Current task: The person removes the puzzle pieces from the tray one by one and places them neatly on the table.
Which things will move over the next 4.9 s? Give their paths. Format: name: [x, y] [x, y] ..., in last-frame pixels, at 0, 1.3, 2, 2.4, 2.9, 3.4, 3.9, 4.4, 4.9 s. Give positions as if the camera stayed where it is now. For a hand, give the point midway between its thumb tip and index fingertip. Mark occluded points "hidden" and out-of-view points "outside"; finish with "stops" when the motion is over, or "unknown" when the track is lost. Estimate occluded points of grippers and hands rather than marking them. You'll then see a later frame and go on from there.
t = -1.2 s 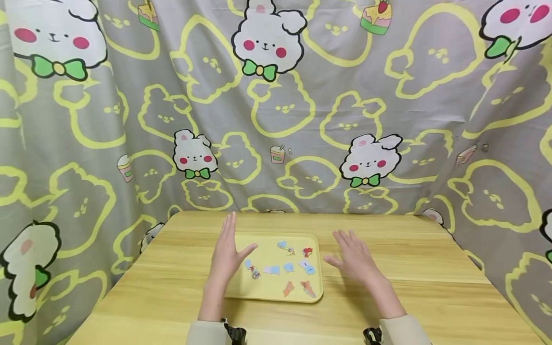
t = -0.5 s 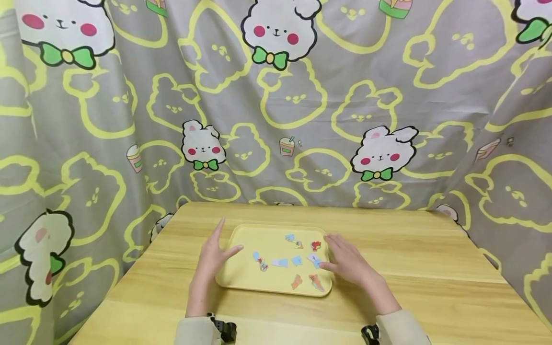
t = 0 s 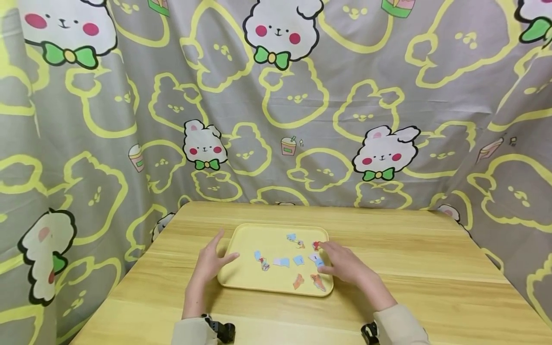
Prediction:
lavender and blue puzzle piece: [317, 260] [315, 258] [315, 258] [315, 255] [309, 248] [311, 240] [316, 238] [325, 237] [335, 238]
left hand: [229, 243] [227, 262] stops
right hand: [321, 258] [317, 263] [317, 263] [315, 260] [311, 252] [313, 243] [317, 242] [325, 242] [335, 243]

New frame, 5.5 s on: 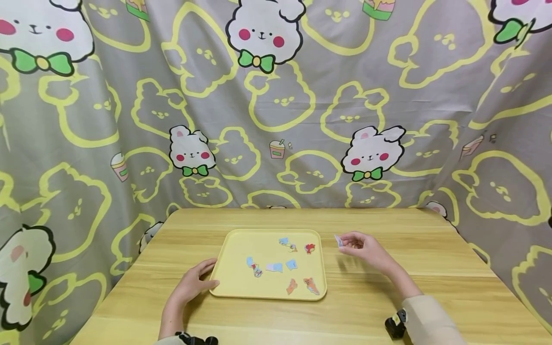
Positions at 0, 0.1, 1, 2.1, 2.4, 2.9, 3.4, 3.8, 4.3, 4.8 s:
lavender and blue puzzle piece: [339, 241] [342, 242] [349, 243] [346, 256] stops
right hand: [341, 246] [344, 246] [352, 248] [348, 262] [349, 265] [349, 266] [350, 265] [351, 265] [339, 258] [329, 264]

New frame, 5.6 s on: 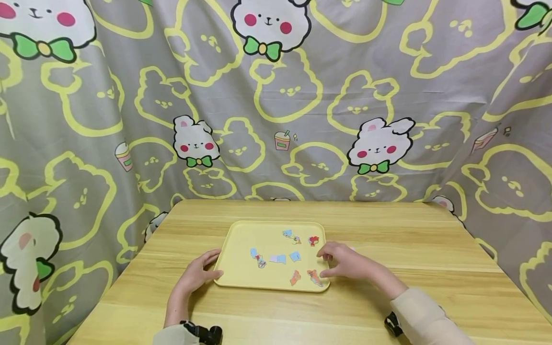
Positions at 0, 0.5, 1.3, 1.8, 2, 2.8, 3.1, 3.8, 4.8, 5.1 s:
long orange puzzle piece: [315, 277] [315, 277] [314, 276] [314, 275] [314, 275] [313, 265] [312, 259] [315, 249] [324, 247] [330, 246]
right hand: [320, 269] [317, 278] [316, 281] [317, 282] [316, 282] [314, 270] [314, 265] [314, 253] [324, 252] [329, 251]

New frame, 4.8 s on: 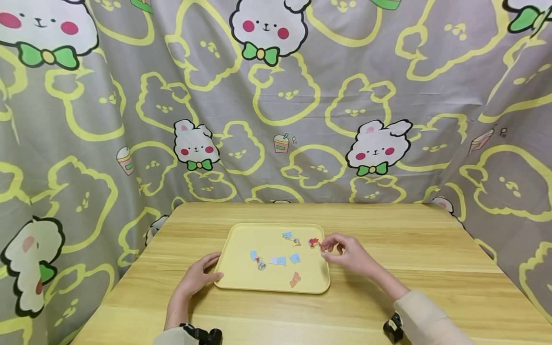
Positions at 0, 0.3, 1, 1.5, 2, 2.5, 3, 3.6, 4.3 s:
long orange puzzle piece: [323, 248] [329, 247] [345, 247] [360, 248] [369, 248] [368, 250] [367, 254] stops
right hand: [323, 254] [328, 253] [345, 252] [360, 252] [369, 252] [369, 257] stops

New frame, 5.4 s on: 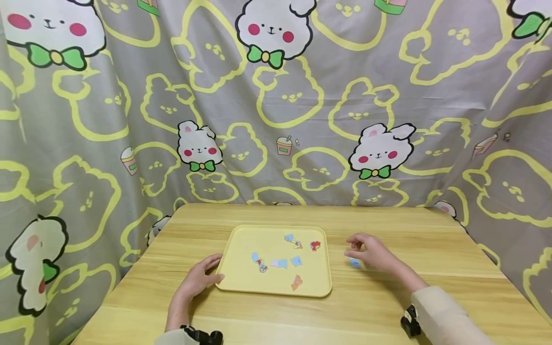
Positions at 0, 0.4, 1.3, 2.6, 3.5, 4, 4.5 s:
right hand: [348, 249] [338, 248] [319, 249] [313, 250] [310, 247] [311, 244] [310, 242]

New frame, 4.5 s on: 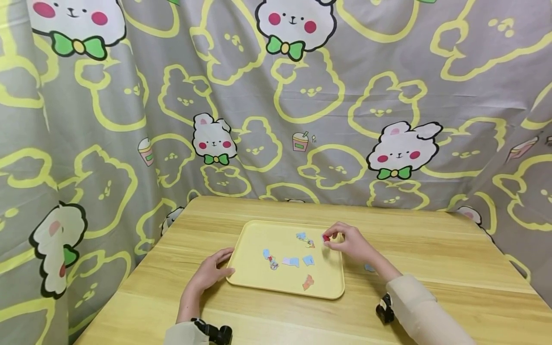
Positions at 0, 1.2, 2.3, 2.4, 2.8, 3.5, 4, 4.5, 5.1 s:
red puzzle piece: [326, 238] [346, 242] [376, 251] [378, 252] [386, 253] [402, 258] [402, 261] stops
right hand: [325, 242] [344, 246] [374, 256] [377, 256] [385, 259] [402, 263] [401, 265] [404, 269] [403, 270]

